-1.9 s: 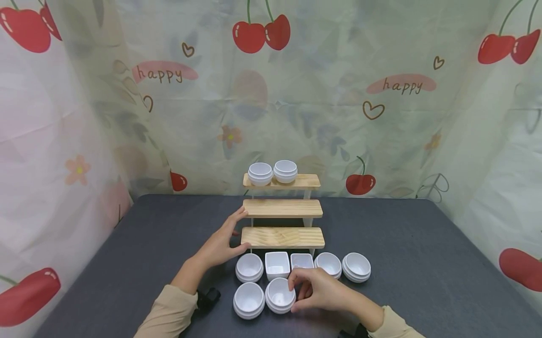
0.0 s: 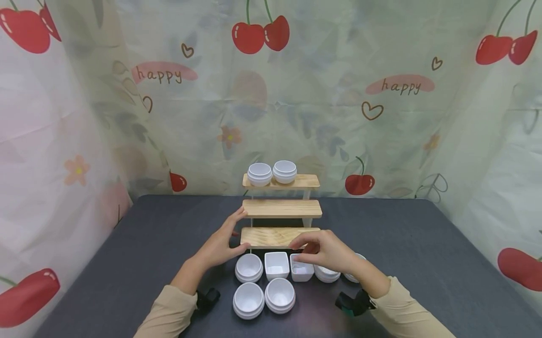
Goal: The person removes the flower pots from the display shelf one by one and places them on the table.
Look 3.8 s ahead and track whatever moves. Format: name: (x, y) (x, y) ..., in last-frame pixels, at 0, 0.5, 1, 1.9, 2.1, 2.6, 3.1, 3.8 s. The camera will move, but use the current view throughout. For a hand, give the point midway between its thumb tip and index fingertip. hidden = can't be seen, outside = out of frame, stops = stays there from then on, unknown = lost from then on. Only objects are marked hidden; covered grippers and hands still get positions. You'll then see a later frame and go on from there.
right hand: (291, 250) (296, 207) (297, 183) (288, 173) (288, 174) (289, 173) (292, 174) (297, 177)

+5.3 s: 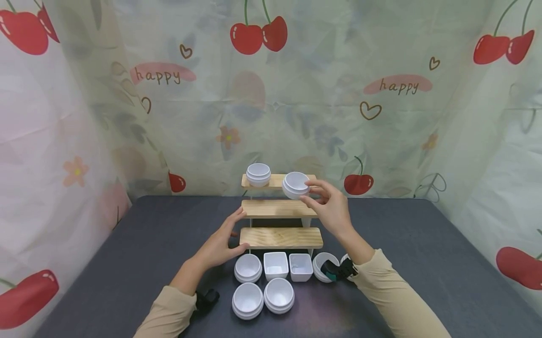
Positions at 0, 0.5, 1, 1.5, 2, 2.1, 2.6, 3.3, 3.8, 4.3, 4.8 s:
round white flower pot: (296, 185) (297, 189) (298, 195) (300, 200) (301, 209) (301, 210) (301, 217) (303, 232) (304, 244) (305, 255) (306, 264)
right hand: (301, 190) (304, 195) (305, 201) (308, 207) (309, 213) (309, 214) (310, 222) (312, 236) (314, 246) (316, 256) (318, 263)

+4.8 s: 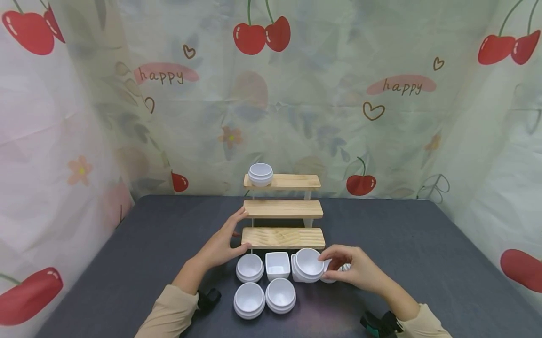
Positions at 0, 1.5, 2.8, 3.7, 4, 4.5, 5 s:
round white flower pot: (308, 265) (311, 283) (311, 292) stops
right hand: (320, 263) (322, 281) (323, 291) (323, 294) (323, 293) (324, 288) (319, 261)

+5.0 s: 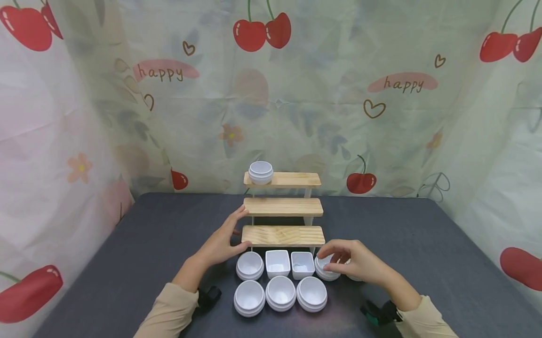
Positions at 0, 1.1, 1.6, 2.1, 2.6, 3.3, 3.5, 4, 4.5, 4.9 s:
round white flower pot: (261, 173) (261, 173) (261, 173) (261, 173) (260, 172) (264, 171) (266, 172) (272, 175) (276, 178) (282, 182)
right hand: (320, 259) (289, 199) (277, 178) (270, 173) (266, 173) (269, 173) (272, 173) (277, 176) (283, 179) (288, 183)

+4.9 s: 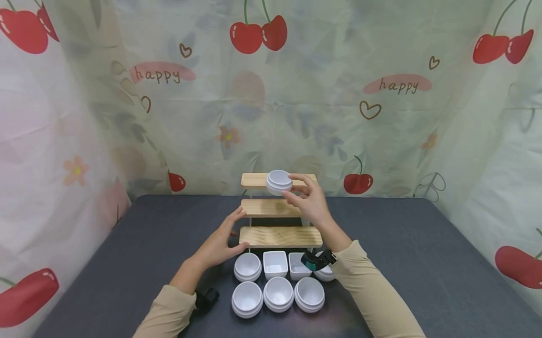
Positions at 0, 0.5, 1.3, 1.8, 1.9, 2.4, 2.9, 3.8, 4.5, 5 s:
round white flower pot: (279, 183) (285, 187) (294, 195) (300, 203) (302, 204) (306, 213) (310, 221) (322, 237) (329, 247) (332, 255)
right hand: (285, 184) (291, 188) (300, 197) (307, 205) (308, 207) (313, 215) (318, 223) (331, 239) (338, 247) (342, 254)

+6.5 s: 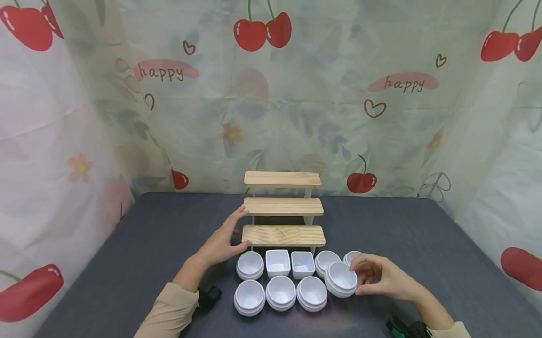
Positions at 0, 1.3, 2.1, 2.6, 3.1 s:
round white flower pot: (340, 280) (343, 289) stops
right hand: (350, 276) (353, 286) (354, 290) stops

